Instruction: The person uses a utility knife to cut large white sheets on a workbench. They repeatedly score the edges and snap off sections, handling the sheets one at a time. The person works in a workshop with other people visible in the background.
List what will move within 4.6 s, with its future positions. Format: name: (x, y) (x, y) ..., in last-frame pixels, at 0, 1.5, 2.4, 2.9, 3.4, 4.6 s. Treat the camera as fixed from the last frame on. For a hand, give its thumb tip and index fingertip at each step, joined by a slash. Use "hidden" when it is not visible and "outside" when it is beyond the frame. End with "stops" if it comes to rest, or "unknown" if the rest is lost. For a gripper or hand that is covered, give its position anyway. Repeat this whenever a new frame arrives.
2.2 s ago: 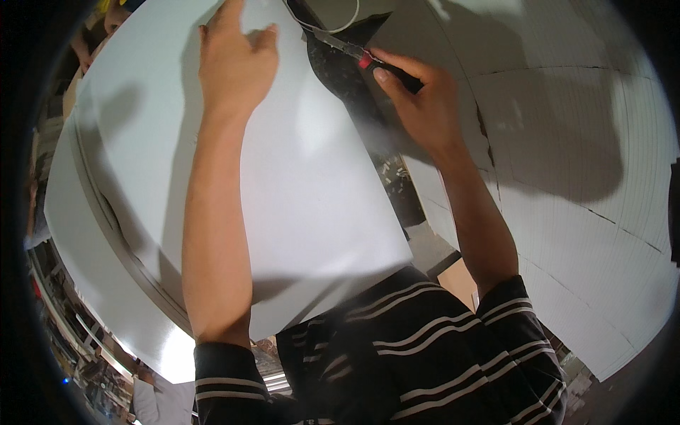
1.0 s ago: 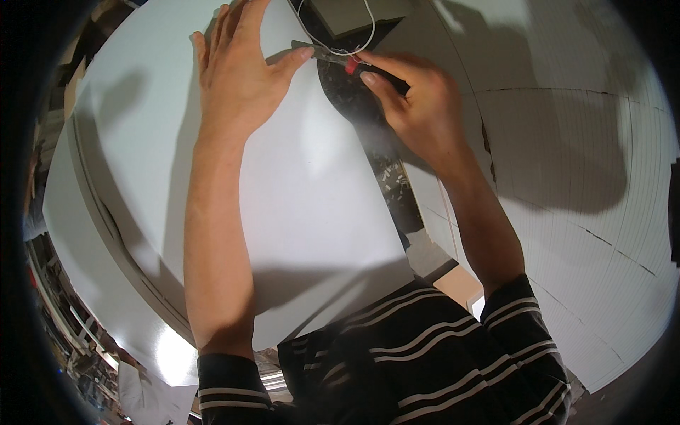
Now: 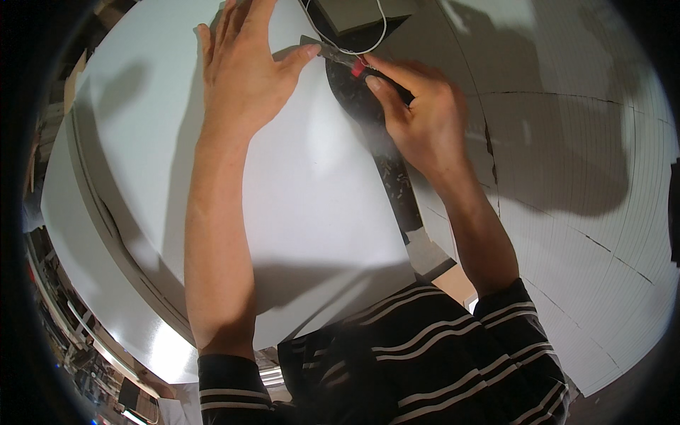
red and black utility knife: (360, 67) (329, 16) outside outside outside (325, 35)
left hand: (303, 52)/outside (269, 45)/outside (308, 64)/(308, 41) (199, 48)/(198, 32) (173, 57)/(176, 50) (180, 52)/(177, 44)
right hand: (373, 82)/(371, 59) (342, 27)/(338, 10) outside outside outside (323, 46)/(296, 32)

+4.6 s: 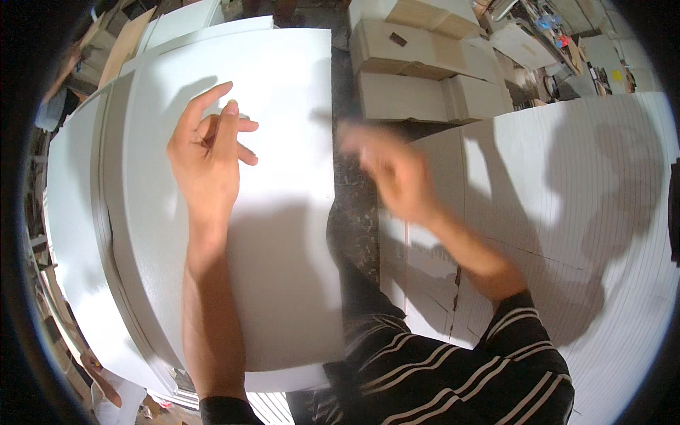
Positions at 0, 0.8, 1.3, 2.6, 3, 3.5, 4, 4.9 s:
red and black utility knife: (367, 152) (357, 152) (361, 217) (367, 249) (371, 367) (324, 232) (361, 353) (376, 311)
white panel with curved notch: (232, 197) (232, 197) (232, 197) (232, 197) (232, 197) (232, 197) (232, 197) (225, 216)
left hand: (234, 106)/(234, 90) (237, 103)/(236, 86) (227, 94)/(224, 79) (216, 95)/(217, 75) (206, 86)/(209, 68) (234, 130)/(229, 97) (232, 106)/(228, 72) (273, 364)/(282, 355)
right hand: (360, 161)/(343, 136) (341, 156)/(319, 129) (327, 231)/(296, 219) (337, 265)/(305, 261) (348, 382)/(325, 382) (321, 237)/(299, 219) (336, 366)/(313, 372) (364, 320)/(364, 313)

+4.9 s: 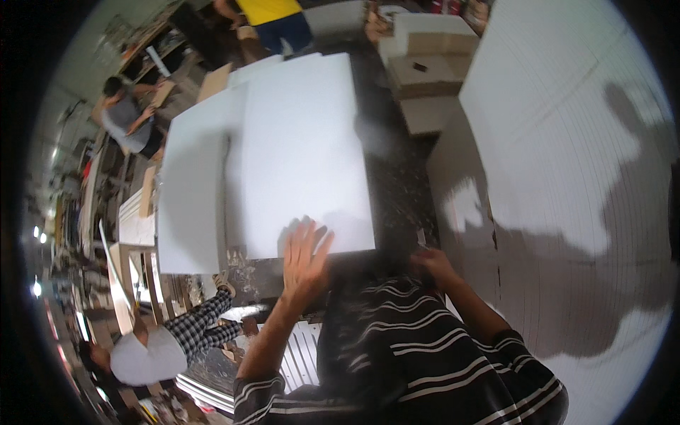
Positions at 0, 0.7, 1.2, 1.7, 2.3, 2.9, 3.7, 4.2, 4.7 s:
red and black utility knife: (423, 251) (395, 175) (396, 169) (348, 197) (293, 231) (282, 194) (286, 191) (340, 145) hidden
white panel with curved notch: (303, 154) (311, 184) (313, 195) (306, 205) (212, 211) (234, 200) (233, 202) (292, 177) (324, 138)
white rectangular panel: hidden hidden hidden hidden hidden (203, 243) (203, 243) (203, 243) (235, 226)
left hand: (321, 258)/(329, 238) (322, 277)/(333, 254) (324, 290)/(336, 265) (288, 300)/(284, 259) (216, 301)/(215, 300) (231, 303)/(213, 293) (208, 289)/(198, 265) (211, 280)/(211, 274) (231, 279)/(229, 278)
right hand: (412, 258)/(413, 256) (379, 184)/(380, 180) (379, 170)/(384, 180) (368, 205)/(363, 201) (276, 222)/(280, 215) (272, 205)/(279, 200) (274, 196)/(281, 190) (326, 151)/(340, 125) unknown

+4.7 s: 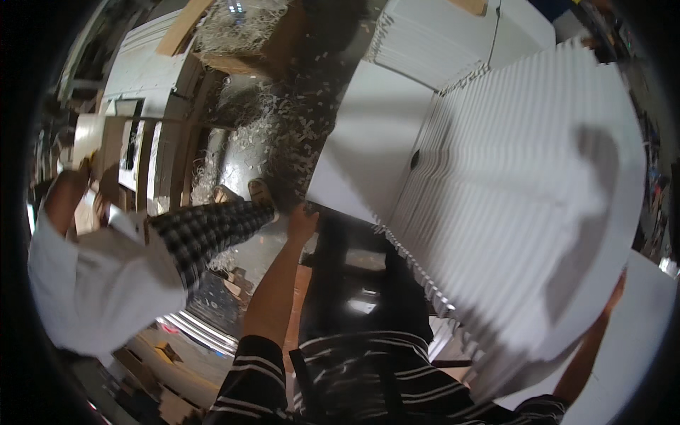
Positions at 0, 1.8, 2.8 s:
red and black utility knife: hidden (589, 253) (534, 361)
white rectangular panel: (369, 140) (296, 124) (600, 299)
left hand: (317, 214)/(304, 204) (215, 229)/(212, 215) (580, 352)/(589, 322)

